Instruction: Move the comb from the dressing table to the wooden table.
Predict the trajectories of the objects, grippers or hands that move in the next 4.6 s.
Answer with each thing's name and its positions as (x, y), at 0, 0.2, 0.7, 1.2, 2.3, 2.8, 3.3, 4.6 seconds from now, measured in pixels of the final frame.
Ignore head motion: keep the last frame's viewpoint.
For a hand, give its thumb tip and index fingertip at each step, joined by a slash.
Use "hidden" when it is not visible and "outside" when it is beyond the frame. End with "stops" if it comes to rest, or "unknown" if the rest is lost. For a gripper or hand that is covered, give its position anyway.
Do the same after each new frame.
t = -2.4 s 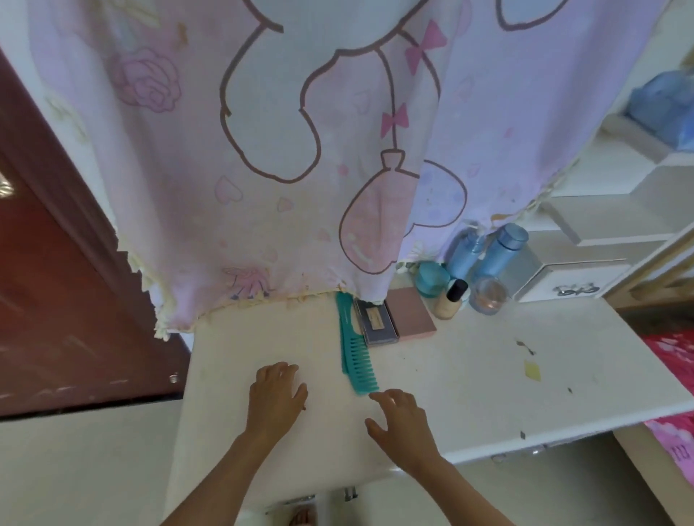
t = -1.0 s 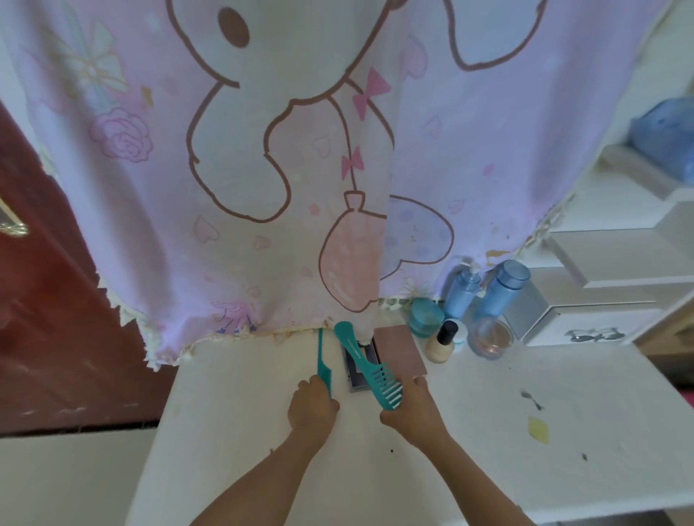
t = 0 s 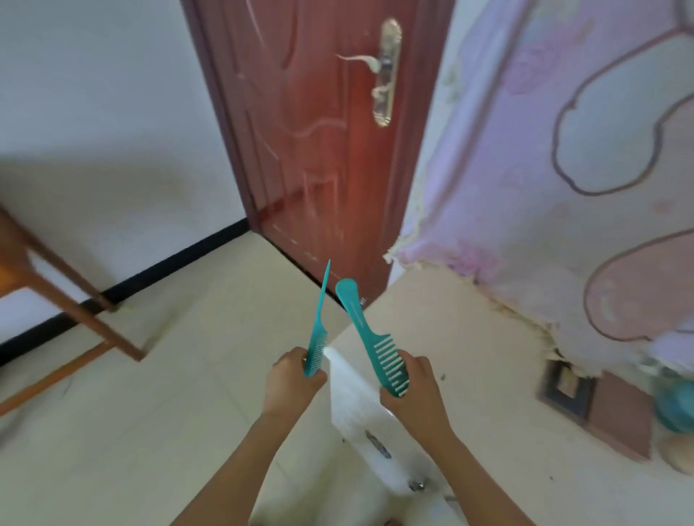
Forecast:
teal wide-tooth comb: (372, 339) (290, 331) outside outside outside outside outside outside
teal rat-tail comb: (319, 323) (234, 322) outside outside outside outside outside outside
left hand: (317, 369)/(311, 364) (241, 371)/(237, 367) outside outside outside outside outside outside
right hand: (384, 388)/(389, 355) (305, 382)/(312, 341) outside outside outside outside outside outside

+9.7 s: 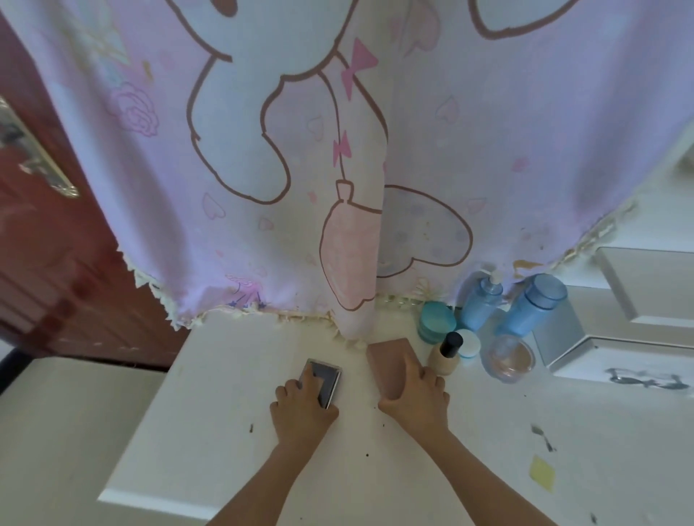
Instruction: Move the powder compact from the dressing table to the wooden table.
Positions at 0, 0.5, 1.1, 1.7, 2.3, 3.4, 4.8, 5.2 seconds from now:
dark compact with clear lid: (319, 386) (216, 439) outside hidden hidden hidden hidden hidden
pink rectangular compact: (395, 368) (296, 411) outside hidden hidden hidden outside outside
left hand: (327, 401)/(307, 360) (235, 455)/(186, 423) outside unknown
right hand: (381, 397)/(407, 350) (297, 453)/(301, 395) outside unknown

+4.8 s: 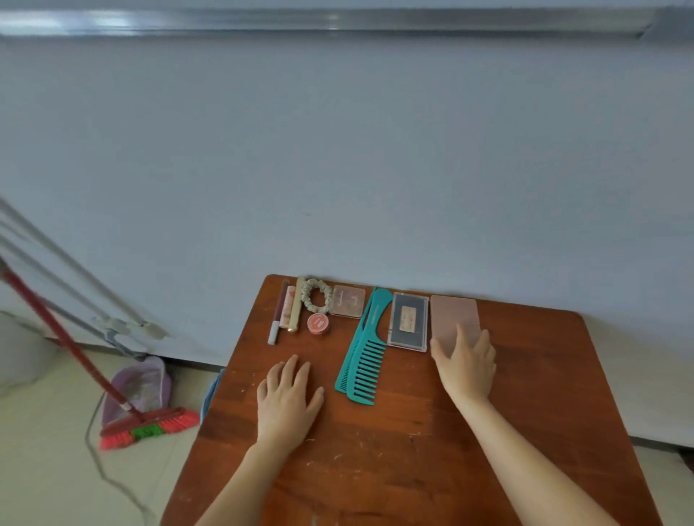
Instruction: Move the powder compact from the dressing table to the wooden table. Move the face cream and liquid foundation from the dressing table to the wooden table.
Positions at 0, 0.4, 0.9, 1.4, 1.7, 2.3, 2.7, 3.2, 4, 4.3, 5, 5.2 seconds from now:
left hand: (323, 380)/(307, 352) (319, 384)/(311, 354) (476, 484)/(479, 430) unknown
right hand: (435, 338)/(464, 321) (431, 372)/(456, 345) outside unknown

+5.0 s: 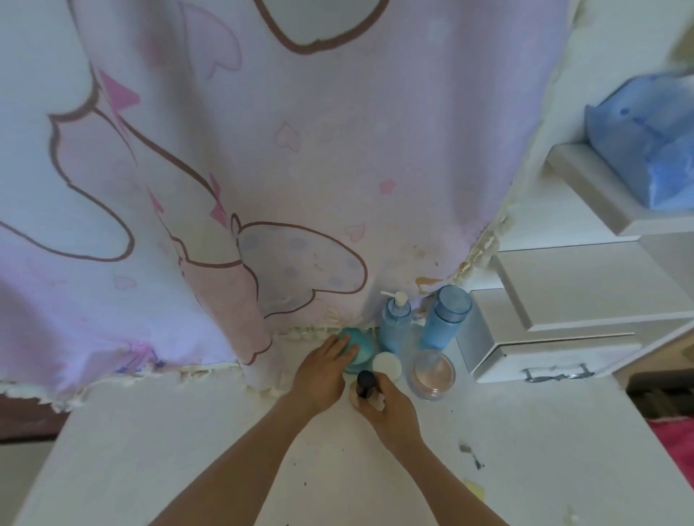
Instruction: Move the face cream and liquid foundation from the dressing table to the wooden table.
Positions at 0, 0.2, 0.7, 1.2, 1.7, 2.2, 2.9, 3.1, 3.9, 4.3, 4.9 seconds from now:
teal face cream jar: (356, 349) (343, 365) (332, 428) (327, 428) outside outside hidden hidden hidden hidden hidden
foundation bottle with black cap: (365, 390) (380, 414) (390, 434) (388, 434) (283, 469) outside hidden hidden hidden hidden hidden
left hand: (338, 366)/(357, 333) (341, 384)/(347, 347) (340, 464)/(327, 398) (332, 450)/(327, 392) outside/(155, 524) outside unknown
right hand: (353, 396)/(362, 391) (368, 419)/(375, 411) (382, 454)/(384, 420) (377, 443)/(384, 426) (276, 491)/(272, 462) outside unknown

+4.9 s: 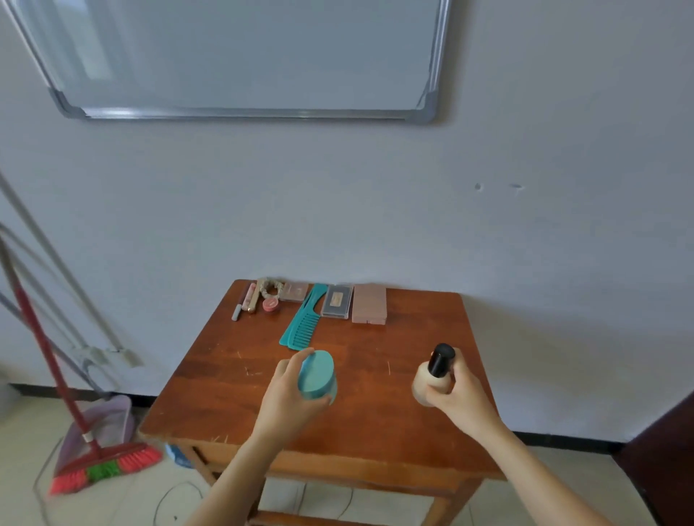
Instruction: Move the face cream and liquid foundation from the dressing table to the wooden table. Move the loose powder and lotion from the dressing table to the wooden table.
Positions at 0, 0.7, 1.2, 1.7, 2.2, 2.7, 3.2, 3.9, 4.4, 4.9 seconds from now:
teal face cream jar: (318, 376) (400, 310) (411, 287) (400, 288) (399, 289) (399, 289) (399, 289) (399, 289) hidden hidden
foundation bottle with black cap: (434, 375) (454, 312) (453, 292) (437, 283) (427, 280) (423, 280) (423, 282) (423, 282) hidden hidden
left hand: (333, 393)/(314, 345) (411, 318)/(396, 289) (419, 293)/(409, 271) (403, 294)/(393, 269) (348, 326)/(340, 308) (334, 330)/(323, 312) (395, 294)/(388, 277) (514, 477)/(541, 467) unknown
right hand: (421, 385)/(429, 358) (446, 320)/(451, 308) (442, 310)/(448, 288) (427, 292)/(431, 280) (422, 287)/(423, 272) (424, 294)/(434, 281) (459, 303)/(463, 285) outside unknown

